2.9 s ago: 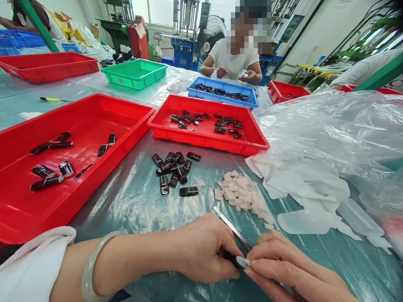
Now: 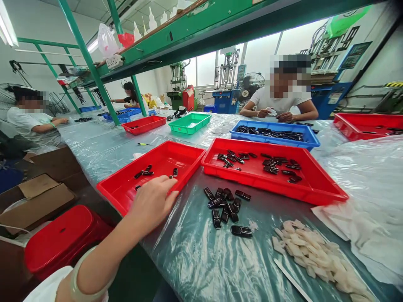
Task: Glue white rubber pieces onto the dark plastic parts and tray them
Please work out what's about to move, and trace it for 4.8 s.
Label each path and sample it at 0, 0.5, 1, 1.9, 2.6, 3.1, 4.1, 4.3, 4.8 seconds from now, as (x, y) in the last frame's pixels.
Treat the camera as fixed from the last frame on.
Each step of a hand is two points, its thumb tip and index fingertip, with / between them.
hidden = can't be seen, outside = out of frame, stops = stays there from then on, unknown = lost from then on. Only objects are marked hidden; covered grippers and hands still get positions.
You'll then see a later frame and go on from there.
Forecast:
metal tweezers: (295, 283) hidden hidden outside stops
dark plastic part: (217, 219) (218, 215) (285, 294) (282, 287) outside outside outside outside outside
left hand: (177, 191)/(178, 192) (223, 223)/(221, 214) (297, 278)/(288, 275) (299, 300)/(289, 277) outside outside outside outside outside

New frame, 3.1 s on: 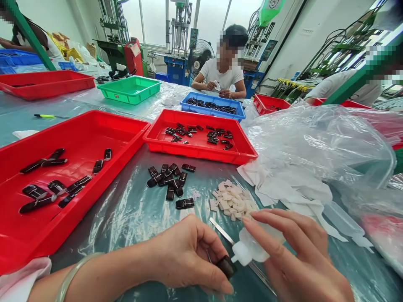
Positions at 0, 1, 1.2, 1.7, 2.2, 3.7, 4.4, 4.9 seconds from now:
translucent glue bottle: (257, 242) (258, 251) (258, 252) (257, 252) (254, 252) (262, 240) (306, 230) (304, 230)
dark plastic part: (224, 268) (226, 269) (226, 270) (227, 274) (228, 279) (228, 276) (222, 254) (222, 264)
left hand: (249, 298)/(230, 275) (243, 299)/(230, 284) (242, 298)/(231, 285) (244, 301)/(232, 290) outside/(228, 295) outside/(236, 284) (229, 275)/(230, 266) (228, 278)/(234, 268)
right hand: (269, 237)/(243, 224) (273, 248)/(242, 235) (272, 248)/(241, 237) (269, 268)/(240, 240) (268, 261)/(239, 237) (268, 238)/(254, 221) (288, 225)/(292, 213) (290, 257)/(285, 245)

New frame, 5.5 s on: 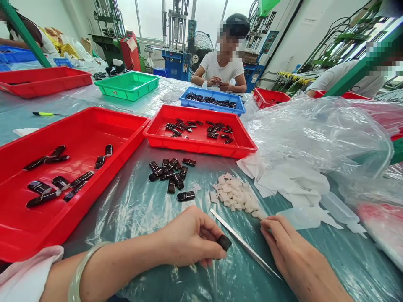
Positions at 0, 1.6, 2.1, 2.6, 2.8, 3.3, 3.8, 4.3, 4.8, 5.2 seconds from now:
white rubber piece: (263, 221) (224, 244) (224, 244) (228, 245) (229, 245) (229, 245) (228, 247) stops
left hand: (232, 260)/(228, 257) (227, 259)/(232, 258) (228, 259)/(232, 259) (224, 261)/(226, 249) (224, 259)/(226, 250) (226, 261)/(228, 249) (225, 263)/(231, 256) (222, 260)/(228, 262) (223, 262)/(234, 259) (220, 262)/(229, 263)
right hand: (265, 230)/(262, 233) (238, 259)/(222, 251) (235, 258)/(223, 257) (202, 188)/(201, 194) (199, 186)/(202, 190) (208, 189)/(208, 198) (229, 244)/(240, 253) (226, 245)/(232, 250) (224, 251)/(226, 260) (223, 251)/(227, 260)

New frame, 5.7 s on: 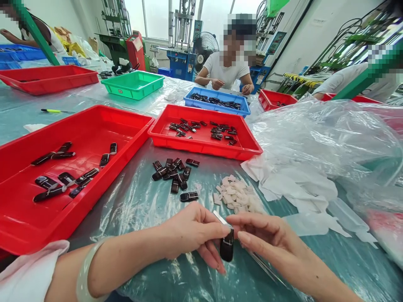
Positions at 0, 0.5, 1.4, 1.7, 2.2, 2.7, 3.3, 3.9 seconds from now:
metal tweezers: (255, 257) (252, 253) hidden hidden (246, 247) (254, 247) (255, 246) (245, 232)
dark plastic part: (227, 245) (226, 241) (116, 188) (88, 175) (77, 187) stops
dark plastic part: (189, 196) (189, 196) (189, 196) (189, 196) (202, 206) (219, 220) (224, 234) (224, 231)
white rubber piece: (228, 226) (226, 223) (142, 168) hidden hidden hidden hidden hidden
left hand: (238, 229)/(230, 251) (236, 227)/(226, 242) (143, 172)/(143, 183) (101, 170)/(101, 178) (186, 198)/(189, 204) (226, 221)/(224, 228) (237, 225)/(229, 240) (235, 238)/(232, 239)
right hand: (237, 233)/(222, 222) (227, 254)/(221, 221) unknown

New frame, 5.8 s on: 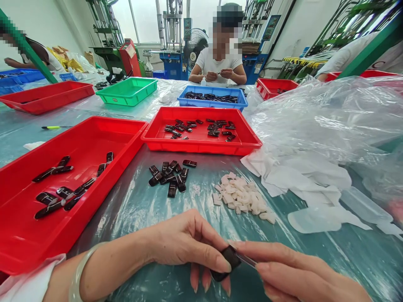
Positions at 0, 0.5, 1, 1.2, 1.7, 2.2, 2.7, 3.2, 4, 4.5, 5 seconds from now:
metal tweezers: hidden hidden (300, 256) (307, 234) (292, 224) (273, 225) (270, 227) stops
dark plastic part: (225, 263) (225, 259) (227, 268) (225, 264) (228, 264) (229, 267) (228, 267) (228, 271) stops
left hand: (231, 266)/(239, 278) (230, 269)/(240, 265) (239, 279)/(245, 276) (239, 273)/(243, 272) (234, 261)/(243, 266) (234, 261)/(234, 272) (234, 260)/(234, 270) (239, 264)/(235, 276) (236, 264)/(235, 277) (237, 263)/(238, 277) (237, 263)/(238, 279)

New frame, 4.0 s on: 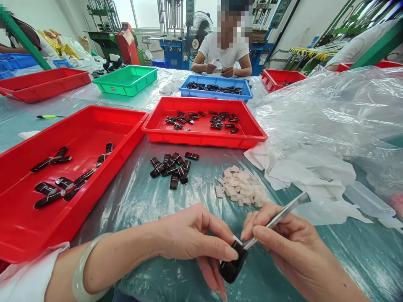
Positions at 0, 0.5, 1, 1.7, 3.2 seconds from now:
right hand: (252, 225)/(256, 235) (254, 224)/(255, 237) (249, 224)/(254, 243) (248, 227)/(252, 243) (257, 224)/(261, 242)

